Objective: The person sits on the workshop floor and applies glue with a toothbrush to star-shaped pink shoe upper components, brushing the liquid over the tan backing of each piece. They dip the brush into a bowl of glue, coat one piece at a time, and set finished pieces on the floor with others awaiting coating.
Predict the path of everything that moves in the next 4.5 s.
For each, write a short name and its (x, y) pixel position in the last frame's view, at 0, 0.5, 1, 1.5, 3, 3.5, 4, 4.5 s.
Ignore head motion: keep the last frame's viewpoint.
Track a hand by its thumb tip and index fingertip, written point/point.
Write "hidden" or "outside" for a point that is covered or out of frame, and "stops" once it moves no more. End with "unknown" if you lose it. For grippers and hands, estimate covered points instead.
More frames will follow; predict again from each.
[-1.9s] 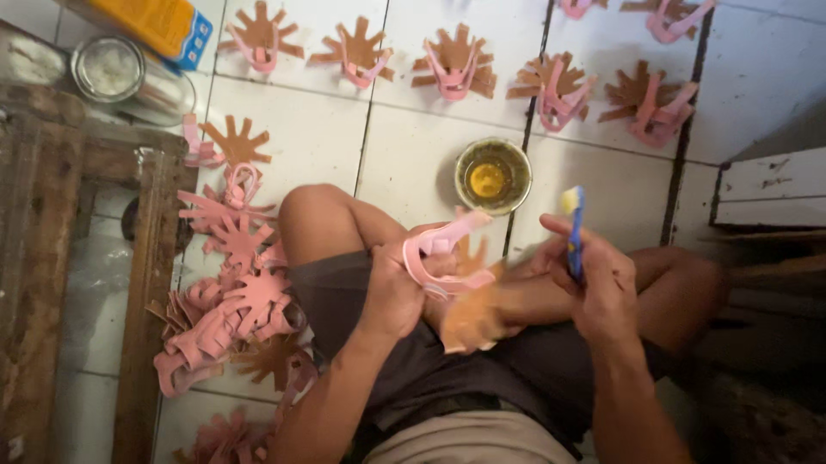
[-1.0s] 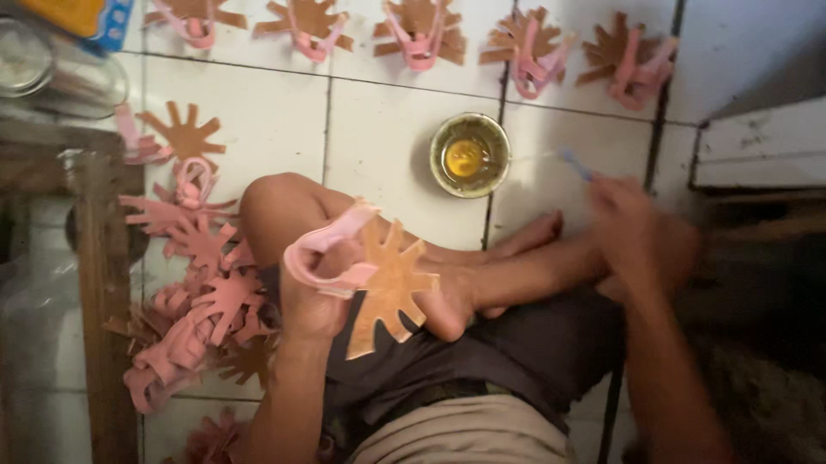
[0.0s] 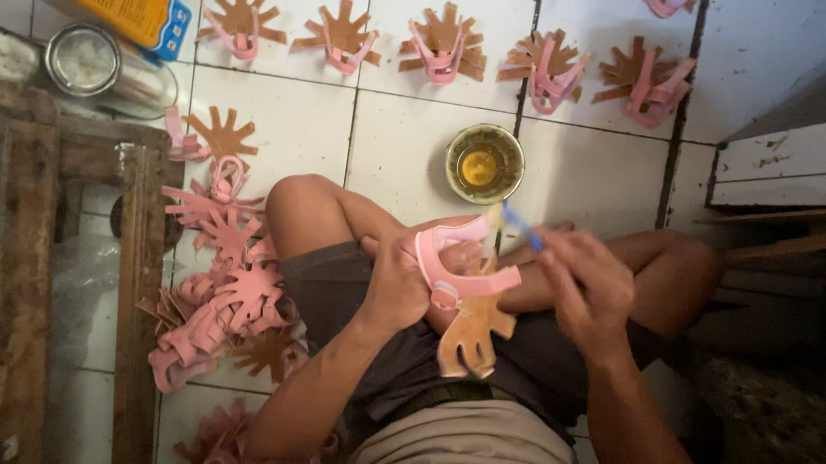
blue toothbrush: (520, 227) (673, 232) (505, 271) (557, 265) (711, 258) (591, 243) (527, 237) (531, 221)
pink and tan star-shaped shoe upper: (467, 290) (471, 213) (509, 203) (446, 197) (493, 234) (476, 297) (476, 309) (479, 307)
left hand: (462, 275)/(489, 219) (466, 205)/(467, 194) (492, 211)/(489, 186) (502, 196)/(505, 184) (483, 209)/(489, 173) (466, 289)/(484, 263) (467, 301)/(485, 269) (464, 298)/(487, 269)
right hand: (549, 254)/(548, 230) (685, 232)/(669, 221) (482, 283)/(472, 256) (498, 274)/(486, 244) (643, 259)/(620, 247) (592, 272)/(580, 235) (551, 263)/(545, 236) (558, 252)/(555, 226)

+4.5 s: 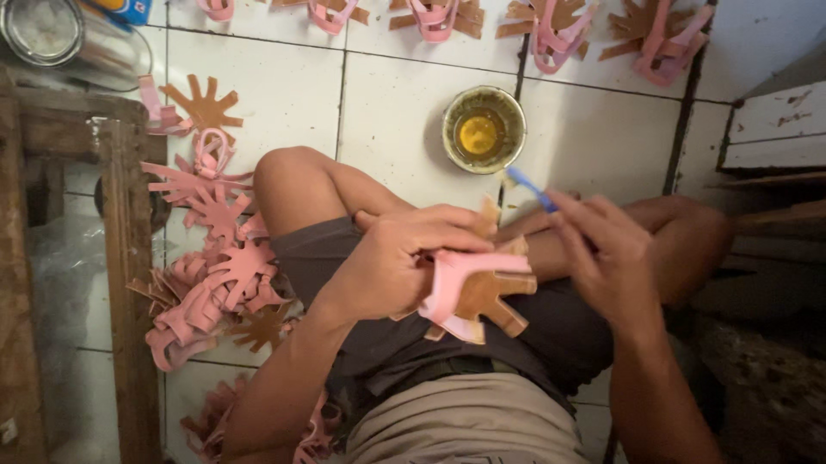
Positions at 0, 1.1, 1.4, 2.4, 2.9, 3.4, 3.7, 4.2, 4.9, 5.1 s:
blue toothbrush: (532, 189) (531, 209) (507, 210) (575, 178) (509, 133) (503, 139) (620, 153) (518, 191) (586, 163) (561, 187)
pink and tan star-shaped shoe upper: (475, 284) (433, 250) (437, 257) (476, 242) (403, 227) (389, 223) (419, 227) (429, 245) (421, 233) (429, 225)
left hand: (459, 273)/(484, 242) (429, 260)/(442, 228) (436, 257)/(456, 230) (419, 234)/(450, 224) (420, 240)/(429, 233) (411, 226)/(415, 215) (437, 234)/(444, 212) (445, 258)/(459, 209) (444, 242)/(452, 206) (453, 233)/(461, 218)
right hand: (561, 222)/(557, 194) (565, 223)/(555, 200) (542, 227)/(532, 204) (540, 211)/(540, 214) (530, 158)/(515, 149) (533, 163)/(531, 152) (638, 182)/(636, 170) (543, 215)/(538, 189) (599, 195)/(596, 174) (584, 215)/(577, 192)

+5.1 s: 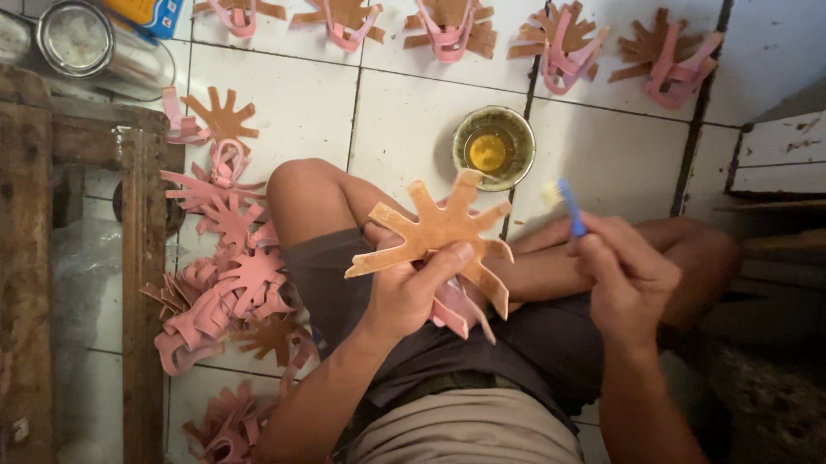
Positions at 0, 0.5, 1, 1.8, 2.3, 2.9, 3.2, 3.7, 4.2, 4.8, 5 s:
blue toothbrush: (569, 209) (594, 187) (549, 220) (558, 232) (545, 212) (583, 225) (587, 197) (547, 236) (527, 214) (537, 166) (501, 154)
pink and tan star-shaped shoe upper: (439, 242) (434, 243) (453, 241) (455, 224) (455, 224) (450, 229) (434, 220) (425, 210) (431, 215) (421, 222) (408, 240)
left hand: (462, 252)/(470, 237) (458, 246)/(467, 210) (475, 243)/(479, 194) (471, 217)/(481, 209) (469, 220)/(480, 207) (465, 224)/(482, 230) (463, 224)/(472, 213) (469, 202)/(475, 186) (474, 203)/(481, 185) (440, 215)/(464, 201) (419, 239)/(446, 231)
right hand: (591, 238)/(585, 215) (603, 217)/(604, 197) (572, 235)/(573, 212) (581, 254)/(576, 231) (562, 235)/(565, 214) (596, 239)/(601, 219) (595, 227)/(595, 207) (560, 258)/(555, 237) (544, 236)/(545, 216) (556, 198)/(555, 180) (511, 167)/(513, 159)

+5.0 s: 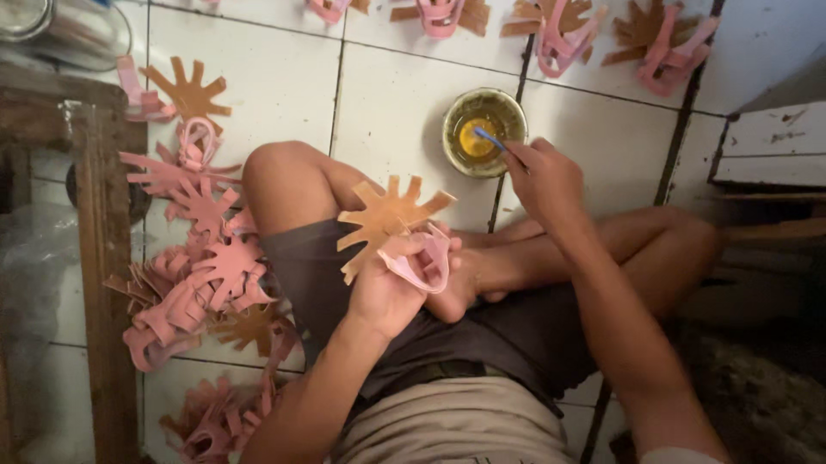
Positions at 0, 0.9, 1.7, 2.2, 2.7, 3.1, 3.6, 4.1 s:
blue toothbrush: (494, 142) (528, 212) (642, 177) (480, 238) outside outside (474, 96) (521, 199)
pink and tan star-shaped shoe upper: (398, 235) (385, 197) (390, 185) (454, 160) outside outside outside outside
left hand: (411, 235)/(438, 226) (475, 206)/(415, 124) (450, 202)/(405, 140) (420, 164)/(444, 148) (369, 114)/(374, 97) (361, 98)/(369, 86) (377, 108)/(384, 99) (460, 159)/(461, 159)
right hand: (504, 156)/(506, 148) (547, 232)/(548, 214) (619, 198)/(607, 186) (468, 231)/(464, 208) outside outside (447, 118)/(448, 107) (494, 202)/(494, 187)

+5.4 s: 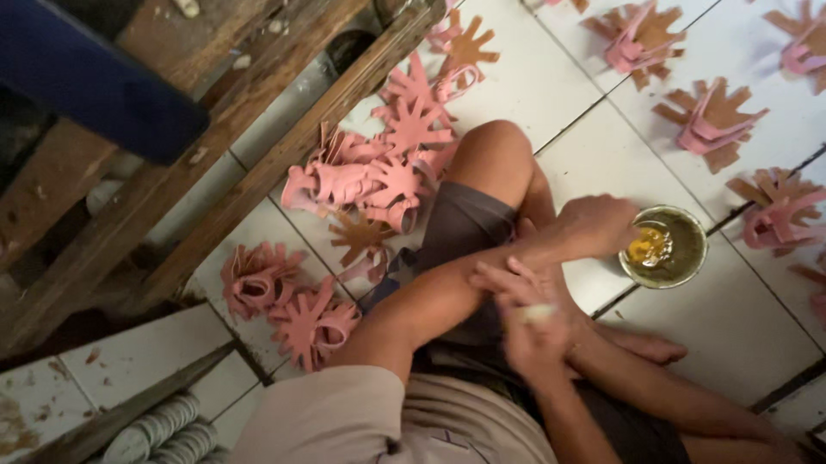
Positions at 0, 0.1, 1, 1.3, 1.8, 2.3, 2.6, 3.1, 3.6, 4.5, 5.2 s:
blue toothbrush: (529, 313) (600, 306) (734, 298) (655, 304) (654, 316) (711, 340) (730, 311) (749, 333) (724, 327) (702, 292) (723, 329)
pink and tan star-shaped shoe upper: (363, 241) (363, 241) (370, 255) (455, 279) (530, 319) (584, 318) (602, 334) (587, 295) (577, 311) (573, 329) (610, 345)
left hand: (639, 230)/(625, 228) (631, 216)/(625, 215) (364, 284)/(360, 280) (419, 292)/(421, 297) (545, 261)/(551, 271) (575, 279)/(616, 257) (599, 304)/(627, 283) (608, 282)/(609, 276) (614, 277)/(628, 267) (634, 295)/(660, 277) (635, 351)/(698, 319)
right hand: (507, 300)/(497, 281) (553, 282)/(542, 268) (692, 283)/(686, 280) (612, 277)/(607, 272) (591, 313)/(592, 301) (637, 319)/(642, 312) (655, 305)/(649, 309) (679, 313)/(678, 297) (732, 335)/(706, 298) (711, 334)/(723, 313) (739, 360)/(752, 337)

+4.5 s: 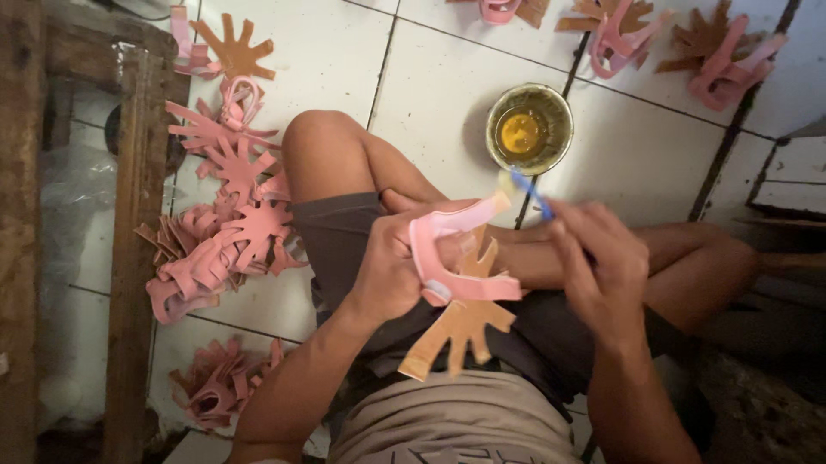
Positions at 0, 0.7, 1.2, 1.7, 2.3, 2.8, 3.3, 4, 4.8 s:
blue toothbrush: (530, 193) (553, 227) (564, 225) (559, 155) (577, 147) (582, 205) (587, 212) (589, 211) (605, 221)
pink and tan star-shaped shoe upper: (462, 284) (498, 288) (494, 288) (488, 281) (458, 222) (525, 249) (517, 262) (528, 257) (521, 251)
left hand: (461, 246)/(480, 209) (481, 306)/(512, 245) (477, 290)/(507, 243) (482, 289)/(507, 242) (450, 228)/(470, 199) (508, 255)/(550, 214) (498, 261)/(541, 227) (523, 250)/(542, 234) (504, 243)/(545, 235)
right hand: (559, 228)/(556, 203) (582, 247)/(577, 222) (595, 242)/(587, 217) (583, 185)/(581, 170) (603, 172)/(603, 167) (614, 223)/(617, 200) (616, 227)/(613, 202) (624, 229)/(627, 206) (638, 239)/(636, 218)

